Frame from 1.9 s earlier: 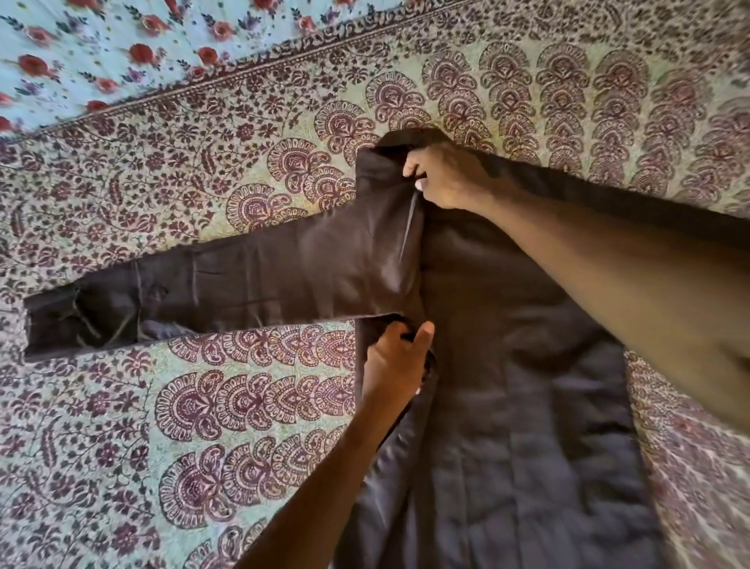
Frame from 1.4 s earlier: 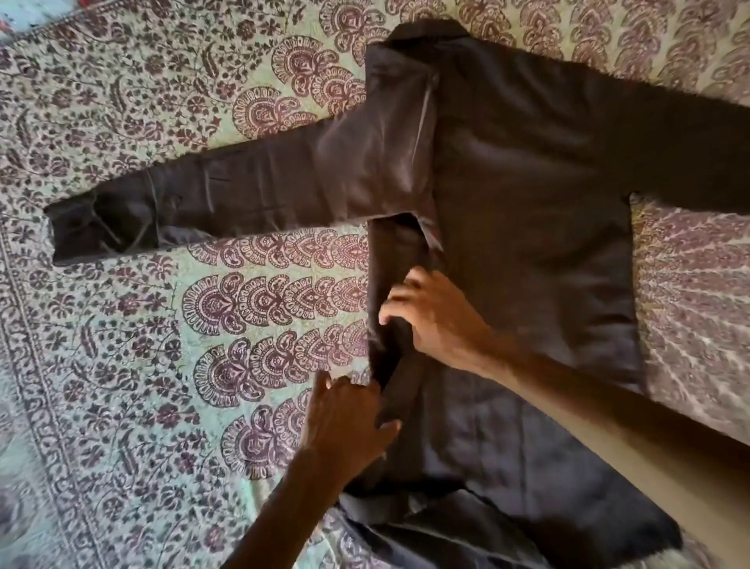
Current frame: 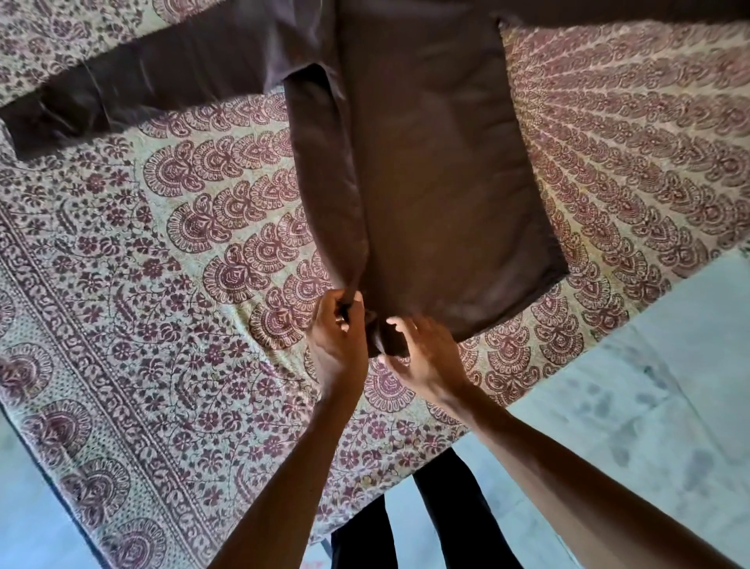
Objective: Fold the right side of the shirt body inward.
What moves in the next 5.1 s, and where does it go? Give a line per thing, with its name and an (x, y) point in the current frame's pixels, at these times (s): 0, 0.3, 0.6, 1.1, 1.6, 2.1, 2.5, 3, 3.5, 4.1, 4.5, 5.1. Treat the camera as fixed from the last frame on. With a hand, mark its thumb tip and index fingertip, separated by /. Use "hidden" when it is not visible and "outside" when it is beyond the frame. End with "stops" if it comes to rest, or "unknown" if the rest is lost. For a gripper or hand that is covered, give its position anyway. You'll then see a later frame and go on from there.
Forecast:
dark brown long-sleeved shirt: (404, 111) (403, 114) (392, 109) (393, 113) (399, 111) (401, 113) (408, 103) (422, 95) (421, 85) (410, 94) (409, 93) (411, 99)
left hand: (352, 294)/(355, 295) (296, 304)/(302, 316) (280, 312)/(288, 325) (366, 333)/(366, 323) (386, 326)/(389, 321) (326, 252)/(338, 246) (309, 111)/(319, 86) (338, 64)/(338, 52) (329, 18)/(341, 8) outside outside (274, 14)/(258, 7)
right hand: (382, 353)/(393, 322) (340, 332)/(370, 317) (348, 346)/(359, 320) (384, 384)/(379, 357) (410, 282)/(407, 287) (395, 297)/(404, 297) (349, 150)/(364, 156) (366, 109)/(369, 120) (344, 57)/(357, 46) (333, 55)/(331, 34) (339, 66)/(335, 46) (344, 67)/(349, 45)

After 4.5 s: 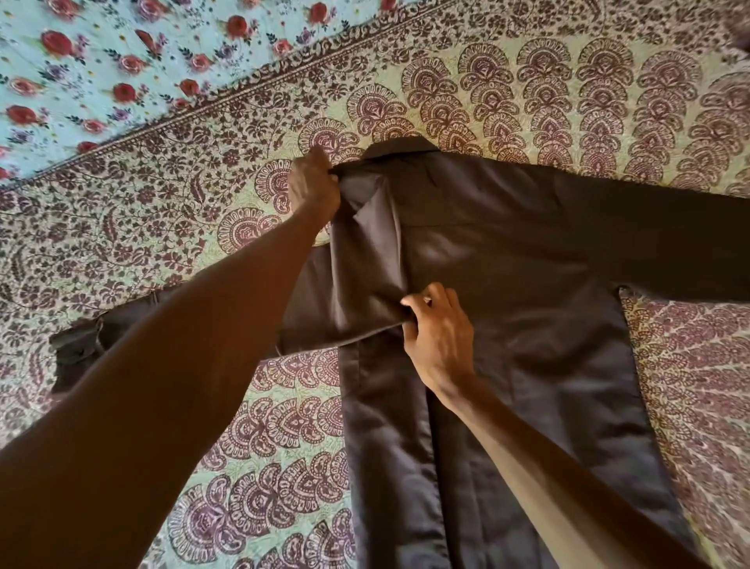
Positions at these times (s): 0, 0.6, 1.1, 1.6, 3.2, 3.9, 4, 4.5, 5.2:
dark brown long-sleeved shirt: (498, 375) (501, 384) (509, 392) (504, 416) (470, 405) (463, 450) (460, 468) outside (504, 469)
left hand: (326, 171)/(329, 173) (342, 259)/(325, 246) (382, 427)/(379, 408) outside (178, 370)/(176, 348) (227, 436)/(225, 430) (230, 479)/(240, 469) outside/(359, 540) outside
right hand: (410, 326)/(408, 307) (417, 333)/(425, 309) (423, 397)/(439, 378) outside (264, 366)/(265, 385) (218, 432)/(245, 417) (225, 457)/(259, 442) outside outside

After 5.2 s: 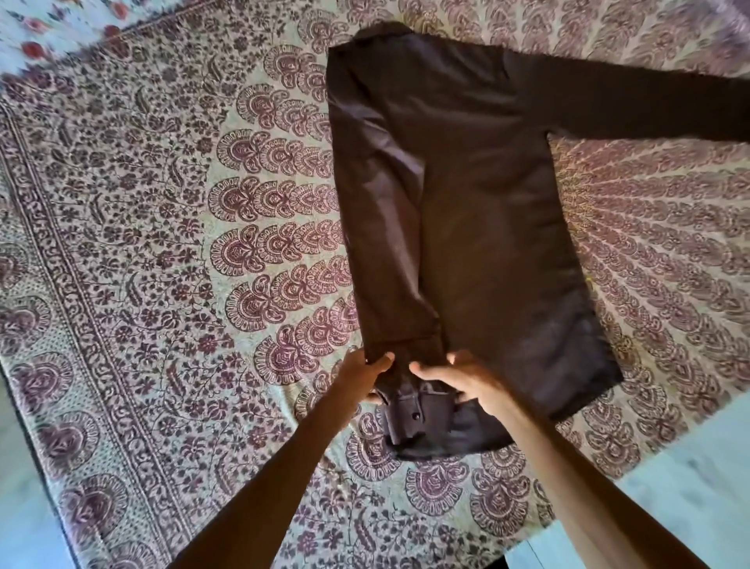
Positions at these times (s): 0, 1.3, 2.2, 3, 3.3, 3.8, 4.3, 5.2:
dark brown long-sleeved shirt: (463, 217) (464, 182) (465, 178) (465, 179) (469, 183) (459, 186) (456, 190) (456, 198)
left hand: (393, 355)/(389, 354) (342, 95)/(334, 61) (321, 54)/(316, 48) (339, 72)/(335, 96) (332, 74)/(329, 91) (325, 80)/(347, 51) (313, 72)/(310, 60) (363, 233)/(355, 208)
right hand: (409, 363)/(431, 369) (412, 144)/(408, 141) (402, 110)/(411, 125) (416, 117)/(416, 124) (413, 125)/(423, 129) (396, 160)/(383, 140) (369, 173)/(376, 144) (383, 255)/(390, 222)

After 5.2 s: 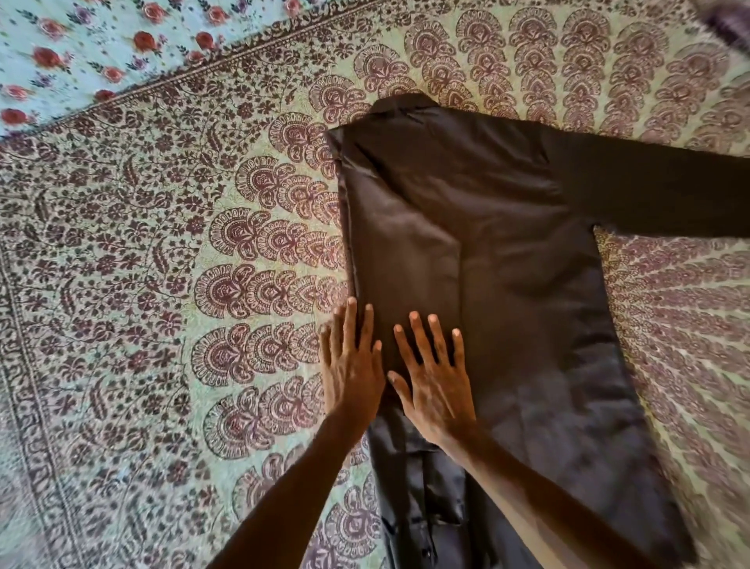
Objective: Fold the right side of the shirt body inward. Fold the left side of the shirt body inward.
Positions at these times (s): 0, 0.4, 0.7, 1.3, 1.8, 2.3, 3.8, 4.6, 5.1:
dark brown long-sleeved shirt: (486, 311) (494, 336) (494, 349) (506, 362) (507, 365) (504, 327) (453, 302) (439, 315) (466, 341)
left hand: (373, 343)/(364, 310) (394, 487)/(381, 446) (404, 559)/(374, 521) outside/(375, 567) (451, 545)/(449, 523) (536, 371)/(537, 363) (463, 123)/(464, 109) (442, 190)/(442, 173) (449, 318)/(435, 300)
right hand: (395, 371)/(405, 329) (421, 477)/(431, 429) (458, 565)/(475, 528) outside/(475, 565) (572, 525)/(578, 507) (623, 423)/(648, 409) (503, 247)/(502, 230) (459, 307)/(460, 283) (542, 410)/(547, 379)

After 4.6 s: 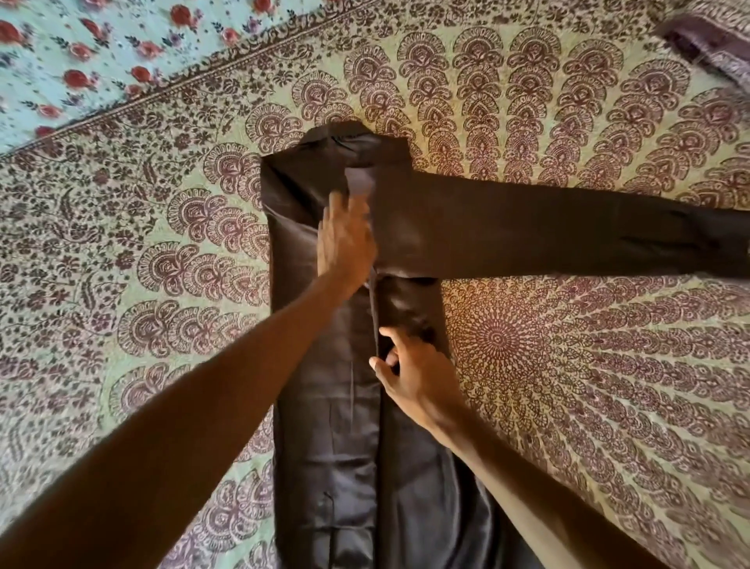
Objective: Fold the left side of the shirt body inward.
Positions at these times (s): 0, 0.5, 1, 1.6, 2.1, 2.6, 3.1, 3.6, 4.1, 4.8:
dark brown long-sleeved shirt: (357, 358) (378, 390) (370, 406) (373, 428) (376, 425) (362, 402) (362, 387) (373, 377) (371, 368) (369, 380)
left hand: (360, 226)/(361, 208) (359, 364)/(348, 345) (436, 467)/(459, 502) (424, 542)/outside (401, 540)/outside (388, 513)/(382, 503) (382, 462)/(374, 473) (383, 299)/(369, 298) (378, 294)/(363, 269) (356, 287)/(353, 284)
right hand: (371, 353)/(379, 325) (453, 469)/(465, 432) outside/(528, 560) outside outside outside outside (414, 359)/(416, 344) (433, 323)/(432, 324) (498, 330)/(492, 320)

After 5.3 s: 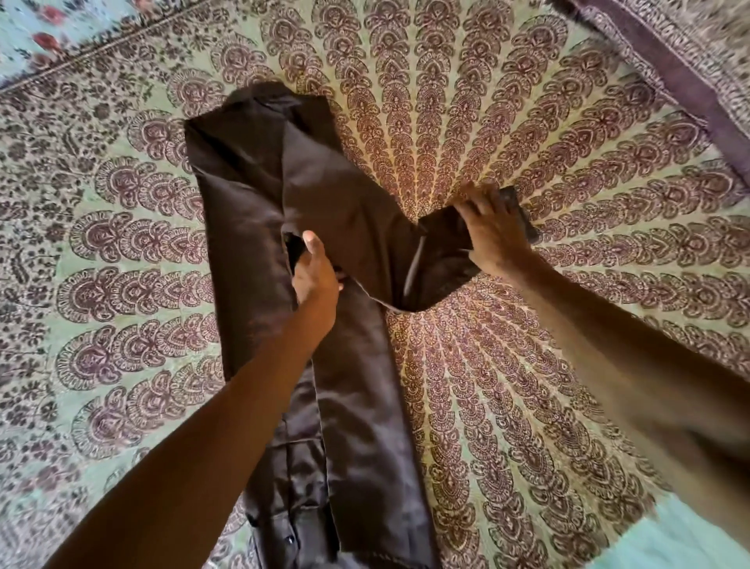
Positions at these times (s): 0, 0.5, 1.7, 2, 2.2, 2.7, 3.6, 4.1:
dark brown long-sleeved shirt: (322, 328) (320, 332) (303, 314) (296, 317) (298, 313) (299, 296) (299, 274) (298, 272)
left hand: (309, 231)/(322, 249) (351, 261)/(352, 268) (301, 357)/(279, 345) (290, 353)/(255, 325) (284, 313)/(273, 287) (275, 207)/(269, 214) (204, 156)/(211, 138) (248, 166)/(217, 142)
right hand: (472, 257)/(460, 202) (453, 369)/(459, 359) (370, 494)/(384, 499) (369, 446)/(400, 422) (336, 350)/(351, 332) (320, 174)/(314, 148) (295, 150)/(302, 117) (282, 144)/(305, 113)

